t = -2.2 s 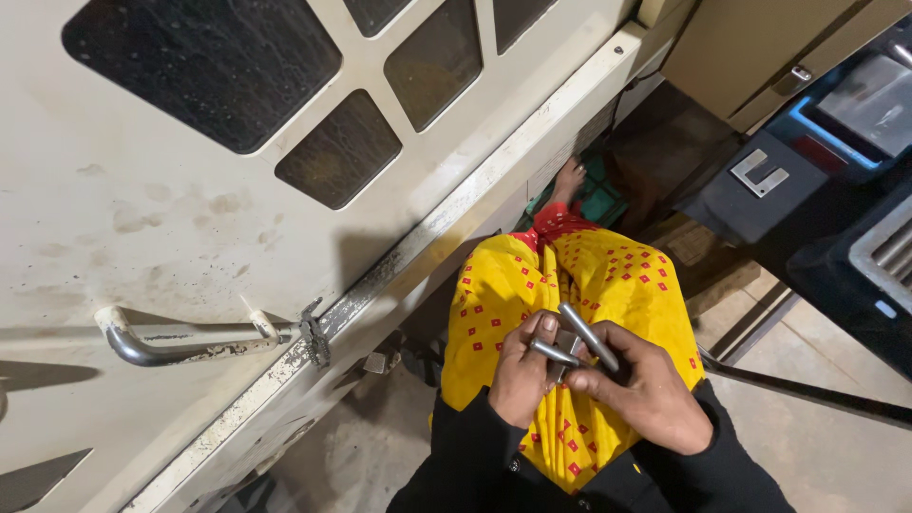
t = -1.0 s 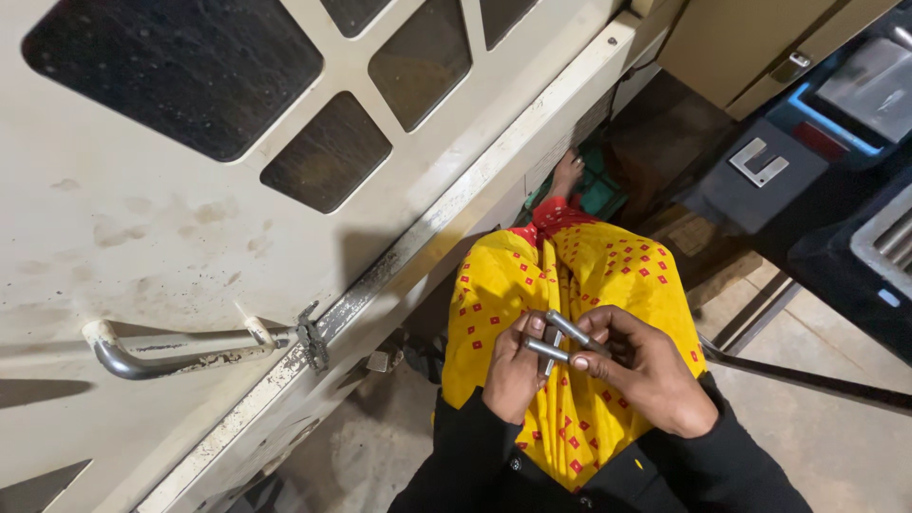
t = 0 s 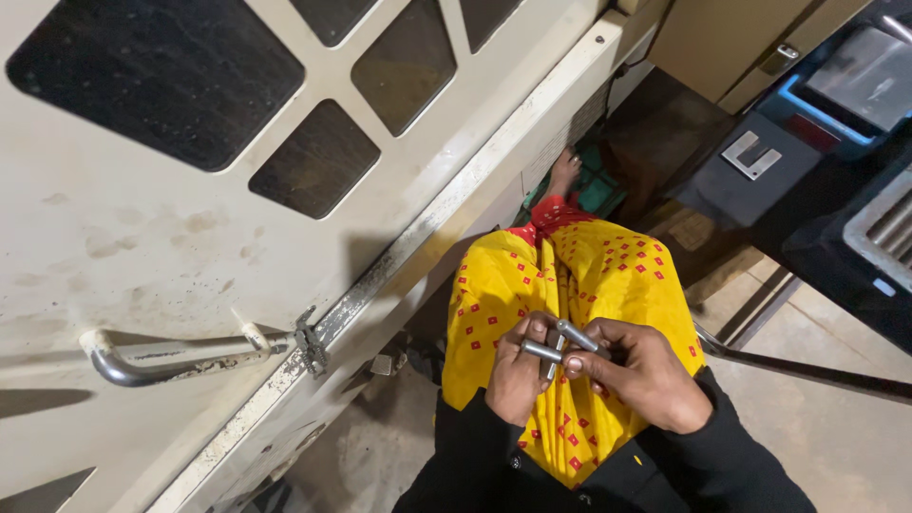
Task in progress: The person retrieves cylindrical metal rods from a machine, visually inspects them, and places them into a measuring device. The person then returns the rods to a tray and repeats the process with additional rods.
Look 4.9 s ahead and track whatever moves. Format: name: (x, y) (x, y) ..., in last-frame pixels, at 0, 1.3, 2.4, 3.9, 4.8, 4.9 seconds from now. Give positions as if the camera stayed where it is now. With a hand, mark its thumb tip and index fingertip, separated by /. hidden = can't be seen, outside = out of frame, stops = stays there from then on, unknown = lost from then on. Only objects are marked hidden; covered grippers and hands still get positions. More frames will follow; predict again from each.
pair of steel rods: (561, 343) (564, 347) outside (593, 358) (569, 350) (564, 347)
metal gauge plate with keyhole slot: (551, 356) (553, 355) (728, 236) (784, 194) stops
left hand: (539, 317)/(564, 334) (536, 317)/(559, 336) (710, 239)/(718, 218) (569, 319)/(600, 321) (551, 346)/(581, 333) (564, 353)/(588, 339)
right hand: (571, 366)/(571, 361) (569, 372)/(570, 360) outside (613, 372)/(576, 387) (587, 394)/(572, 395) (583, 397)/(574, 390)

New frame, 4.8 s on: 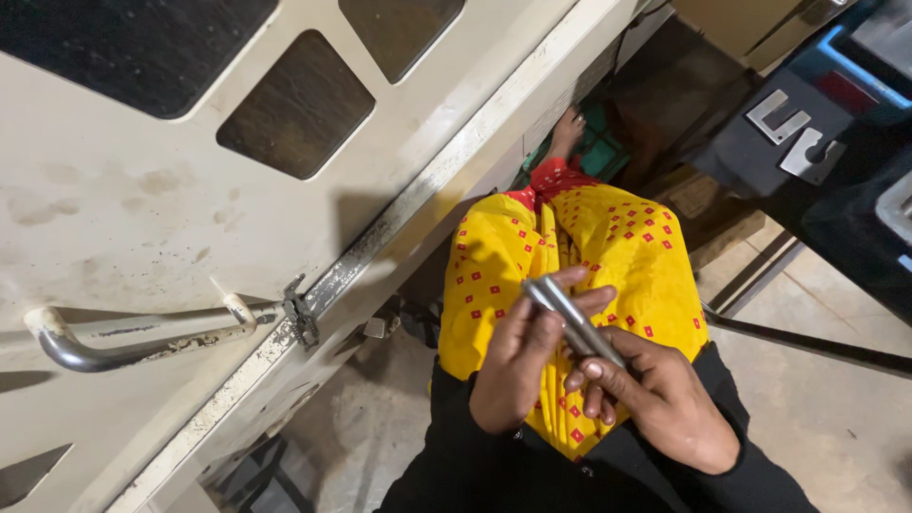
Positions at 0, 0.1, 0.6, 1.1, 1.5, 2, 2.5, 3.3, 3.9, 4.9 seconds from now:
pair of steel rods: (570, 319) (565, 316) (598, 367) (612, 341) (615, 342) (617, 348) (610, 337) stops
left hand: (552, 314)/(584, 302) (566, 323)/(592, 308) (605, 369)/(625, 356) (601, 381)/(618, 361) (606, 380)/(620, 360) (600, 374)/(614, 353) (586, 353)/(617, 357) (602, 368)/(607, 339) (598, 366)/(596, 327) (603, 362)/(602, 340)
right hand: (587, 365)/(570, 365) (582, 368)/(573, 361) (603, 332)/(593, 293) (650, 341)/(633, 273) (646, 355)/(647, 272) (670, 331)/(655, 290) (646, 350)/(653, 277) (623, 346)/(648, 280) (641, 333)/(633, 287) (653, 326)/(644, 290)

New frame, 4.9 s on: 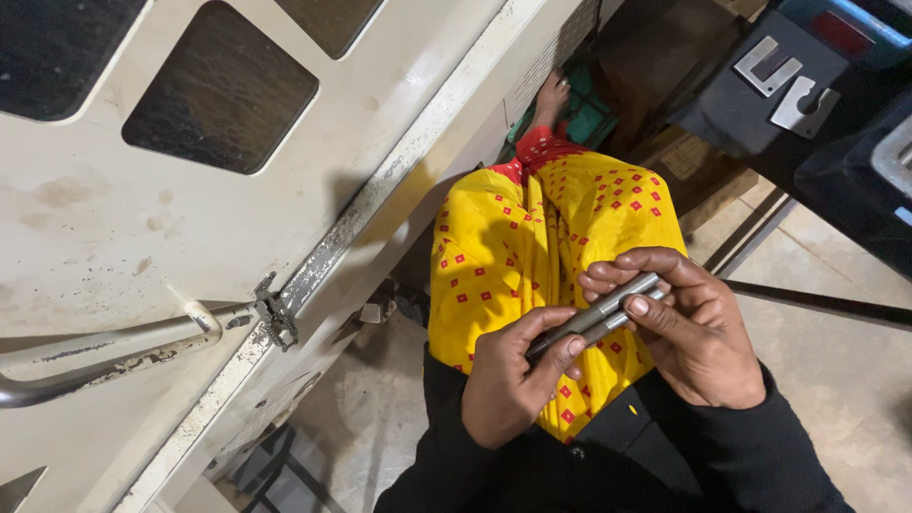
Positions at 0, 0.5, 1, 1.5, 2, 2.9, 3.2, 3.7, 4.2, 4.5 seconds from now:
pair of steel rods: (596, 316) (609, 314) (590, 307) (615, 293) (868, 235) (624, 346) (622, 350) (603, 337) (660, 274) (702, 254)
left hand: (580, 342)/(581, 319) (589, 352)/(597, 332) (573, 339)/(586, 320) (580, 357)/(583, 336) (585, 359)/(597, 338) (634, 354)/(644, 320) (630, 355)/(641, 323) (610, 345)/(621, 315) (648, 416)/(671, 379) (596, 401)/(610, 391)
right hand: (633, 301)/(623, 263) (631, 294)/(622, 237) (576, 322)/(543, 297) (619, 289)/(583, 293) (871, 228)/(846, 216) (622, 343)/(602, 310) (618, 349)/(596, 320) (603, 347)/(590, 318) (645, 292)/(634, 269) (677, 274)/(665, 256)

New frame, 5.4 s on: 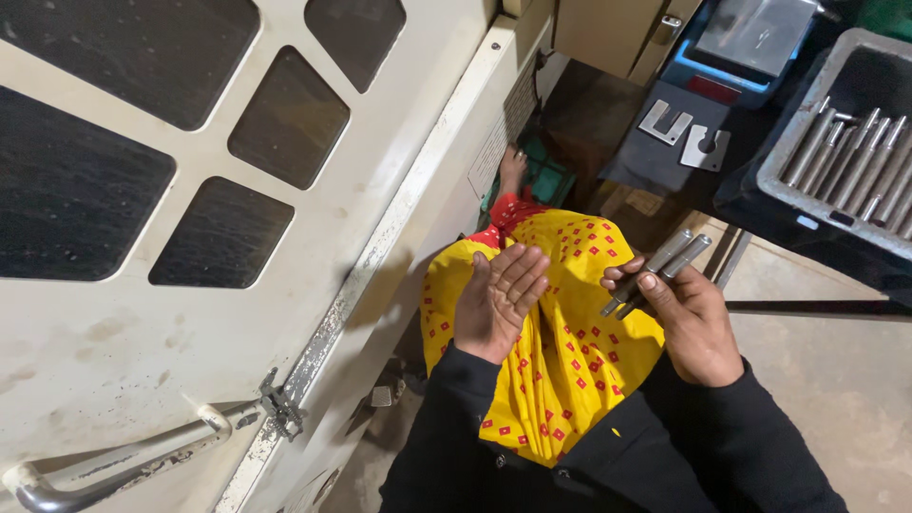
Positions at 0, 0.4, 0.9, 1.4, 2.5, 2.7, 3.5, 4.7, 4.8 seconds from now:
pair of steel rods: (657, 272) (655, 273) (650, 284) outside hidden hidden hidden hidden hidden
left hand: (474, 258)/(515, 255) (466, 253)/(485, 286) (469, 252)/(485, 285) (452, 272)/(463, 303) (478, 270)/(493, 296) (467, 260)/(493, 274) (401, 255)/(451, 205) (408, 235)/(482, 181) (435, 209)/(507, 160)
right hand: (647, 277)/(630, 267) (645, 279)/(627, 271) (641, 284)/(623, 279) outside unknown

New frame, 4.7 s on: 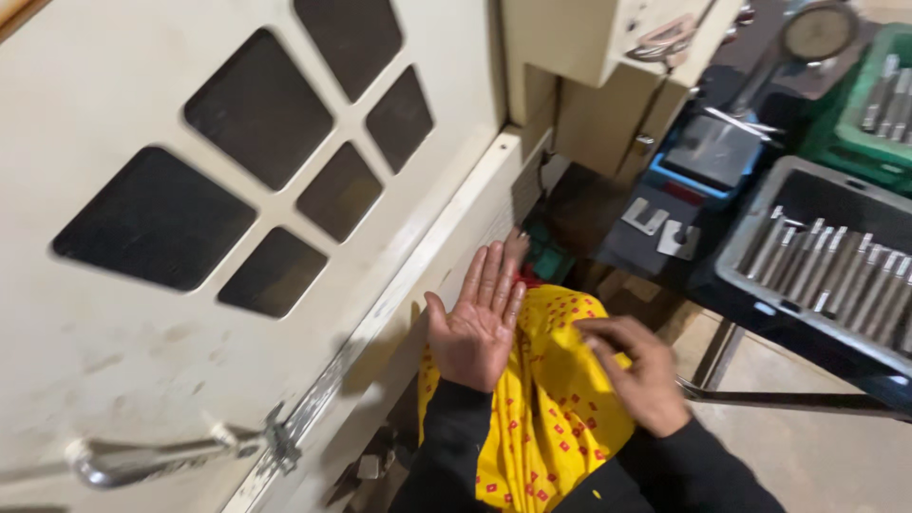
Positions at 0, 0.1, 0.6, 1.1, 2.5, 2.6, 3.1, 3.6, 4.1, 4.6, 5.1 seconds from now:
metal gauge plate with keyhole slot: (678, 238) (678, 238) (678, 238) (678, 238) (678, 238) (678, 238) (679, 236) (659, 230) (657, 236) (654, 245) (642, 262)
left hand: (422, 287)/(487, 247) (447, 267)/(509, 231) (618, 180)/(644, 164) (570, 191)/(589, 172) (418, 315)/(419, 299) (419, 313)/(418, 298) (413, 309)/(415, 296) stops
right hand: (596, 340)/(589, 323) (678, 311)/(672, 296) (767, 266)/(774, 263) (773, 261)/(779, 260) (763, 241)/(768, 229) (712, 229)/(715, 214) (689, 231)/(694, 211) (660, 232)/(659, 218) (660, 241)/(653, 230) (666, 239)/(661, 233) (657, 248)/(654, 233)

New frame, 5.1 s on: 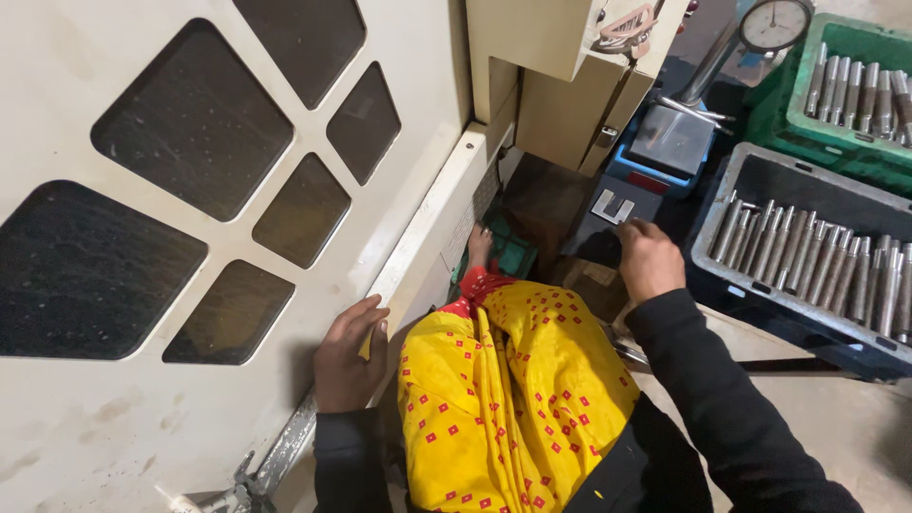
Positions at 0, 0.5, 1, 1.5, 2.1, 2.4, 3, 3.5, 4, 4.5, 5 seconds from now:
metal gauge plate with keyhole slot: (612, 253) (602, 270) (593, 286) (598, 311) (624, 254) (633, 234) stops
pair of steel rods: hidden hidden hidden hidden hidden hidden hidden (773, 245) (749, 230) (780, 213) (815, 196)
right hand: (625, 238)/(621, 224) (622, 301)/(624, 286) (610, 278)/(596, 276) (597, 335)/(602, 327) (630, 247)/(630, 240) (616, 263)/(620, 250) (760, 222)/(786, 201) (769, 217)/(788, 207) (758, 224)/(750, 206) (788, 204)/(798, 185) (822, 190)/(832, 181)

